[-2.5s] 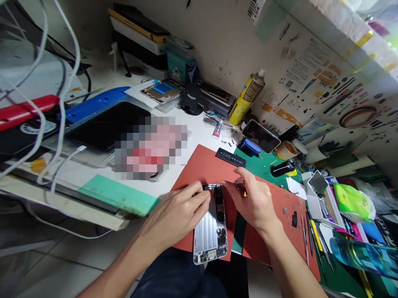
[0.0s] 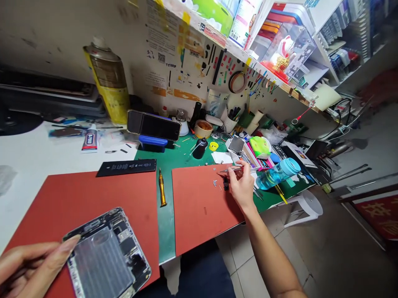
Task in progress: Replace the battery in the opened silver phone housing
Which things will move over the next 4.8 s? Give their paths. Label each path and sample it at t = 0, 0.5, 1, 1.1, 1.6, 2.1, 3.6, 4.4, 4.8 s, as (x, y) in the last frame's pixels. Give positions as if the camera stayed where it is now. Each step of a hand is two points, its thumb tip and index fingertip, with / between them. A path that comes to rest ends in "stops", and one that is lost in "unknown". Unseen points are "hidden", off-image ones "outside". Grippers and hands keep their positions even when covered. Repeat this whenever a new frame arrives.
silver precision screwdriver with red cap: (231, 169) (225, 175) (108, 207) (107, 210) (103, 215) (109, 213) (115, 192) stops
right hand: (231, 169)/(236, 164) (222, 173)/(231, 166) (103, 199)/(121, 178) (109, 201)/(125, 181) (103, 207)/(120, 187) (108, 211)/(120, 190) (112, 189)/(105, 174) (111, 195)/(103, 181) (111, 196)/(101, 183)

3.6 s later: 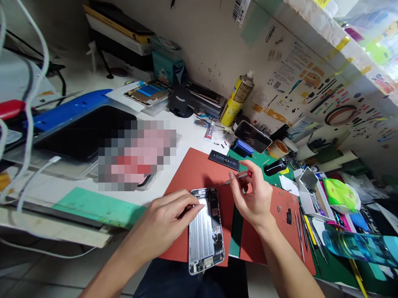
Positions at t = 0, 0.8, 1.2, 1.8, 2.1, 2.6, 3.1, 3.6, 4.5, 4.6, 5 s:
silver precision screwdriver with red cap: (237, 178) (234, 178) (234, 178) (228, 184) (228, 184) (228, 182) (227, 183) (228, 183) (232, 181) stops
left hand: (200, 203)/(200, 210) (202, 203)/(198, 213) (202, 203)/(198, 213) (201, 203)/(199, 212) (202, 203)/(197, 215) (202, 205)/(188, 221) (202, 208)/(194, 218) stops
right hand: (234, 175)/(237, 163) (230, 178)/(234, 167) (230, 178)/(232, 167) (223, 184)/(219, 173) (222, 181)/(221, 178) (225, 181)/(220, 177) (224, 181)/(220, 177) (223, 180)/(220, 176) (227, 177)/(227, 171) (230, 178)/(232, 170) (228, 179)/(229, 173)

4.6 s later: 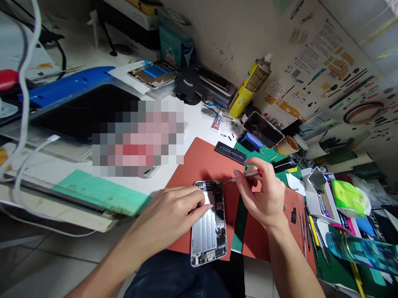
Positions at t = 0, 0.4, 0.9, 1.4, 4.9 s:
silver precision screwdriver with red cap: (243, 177) (242, 177) (241, 178) (239, 179) (302, 226)
right hand: (238, 173)/(241, 165) (236, 174)/(237, 167) (236, 178)/(235, 169) (231, 178)/(232, 169) (311, 229)/(287, 200)

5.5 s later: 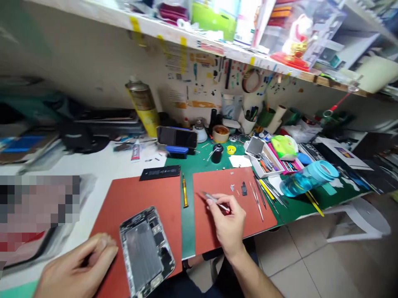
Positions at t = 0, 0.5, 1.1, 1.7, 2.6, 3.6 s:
silver precision screwdriver with red cap: (216, 201) (205, 203) (205, 215) stops
small metal bracket: (232, 174) (232, 174) (231, 173) (147, 209) (146, 210) (146, 214)
right hand: (209, 200)/(214, 206) (215, 197)/(213, 199) (227, 171)/(232, 173) (152, 207)/(147, 214) (155, 207)/(149, 215) (150, 201)/(155, 201)

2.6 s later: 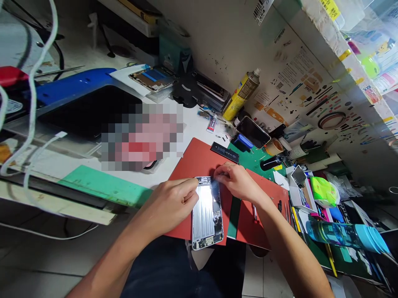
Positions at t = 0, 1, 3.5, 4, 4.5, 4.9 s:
silver precision screwdriver with red cap: (254, 211) (254, 211) (295, 189) (240, 168) (242, 163) (238, 167)
right hand: (218, 176)/(213, 180) (222, 170)/(223, 173) (297, 186)/(303, 184) (244, 158)/(249, 152) (245, 157)/(247, 155) (241, 159)/(242, 156)

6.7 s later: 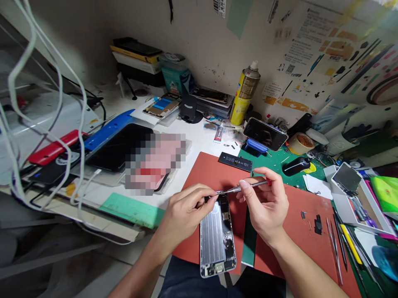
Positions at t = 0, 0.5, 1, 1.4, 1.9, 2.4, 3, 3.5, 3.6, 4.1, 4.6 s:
silver precision screwdriver with red cap: (243, 188) (243, 187) (247, 182) (235, 186) (232, 187) (230, 188) (226, 191) (225, 186) stops
left hand: (214, 197)/(216, 198) (214, 197)/(216, 199) (194, 188)/(209, 194) (195, 185)/(207, 196) (195, 186)/(207, 197) (196, 185)/(207, 197) (196, 184)/(206, 197) (215, 206)/(214, 215) (219, 210)/(215, 218) (221, 216)/(217, 218) (220, 215)/(217, 218)
right hand: (242, 183)/(253, 172) (241, 183)/(252, 171) (241, 180)/(256, 164) (228, 186)/(233, 172) (226, 185)/(228, 173) (226, 186)/(226, 173) (223, 189)/(219, 177) (223, 184)/(219, 176) (224, 185)/(218, 176) (224, 188)/(215, 179) (225, 185)/(219, 178)

